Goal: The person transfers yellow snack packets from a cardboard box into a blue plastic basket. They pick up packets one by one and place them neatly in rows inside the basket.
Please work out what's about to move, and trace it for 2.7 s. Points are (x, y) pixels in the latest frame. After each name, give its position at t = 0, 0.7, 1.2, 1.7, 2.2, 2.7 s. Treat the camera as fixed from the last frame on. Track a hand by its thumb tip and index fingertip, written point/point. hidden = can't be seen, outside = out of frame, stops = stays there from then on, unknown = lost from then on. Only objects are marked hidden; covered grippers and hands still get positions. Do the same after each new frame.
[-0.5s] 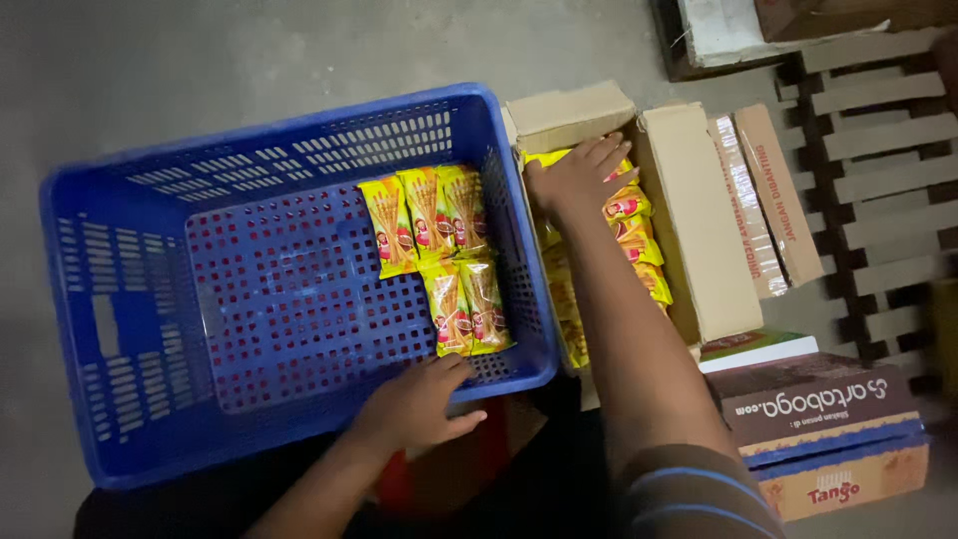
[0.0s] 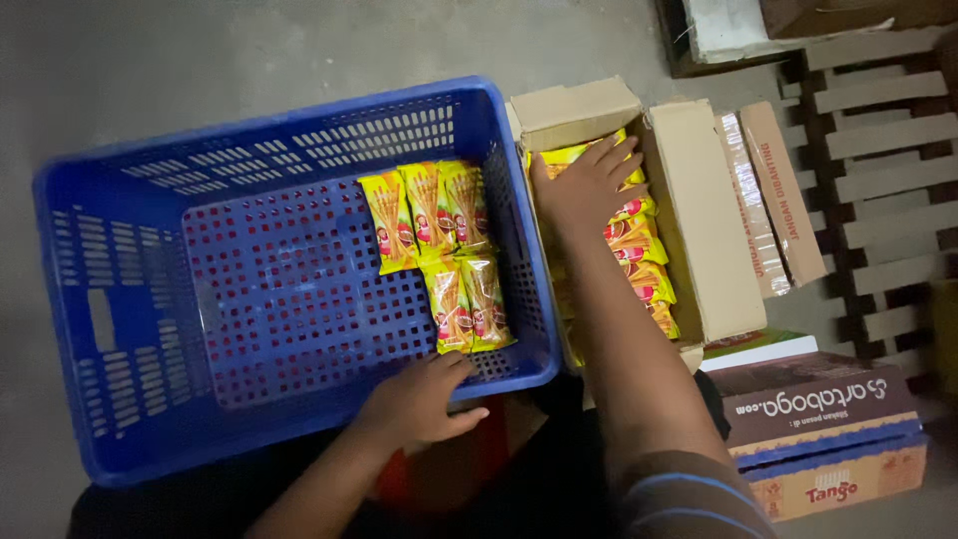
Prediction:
left hand: (485, 421)/(475, 379) (482, 422)/(474, 388) (480, 419)/(474, 388) (484, 416)/(472, 386) (414, 330)/(422, 330) (374, 221)/(376, 216)
right hand: (539, 162)/(618, 144) (573, 252)/(612, 202) (556, 296)/(593, 238) (527, 291)/(550, 253) (528, 286)/(549, 268) (551, 296)/(573, 263)

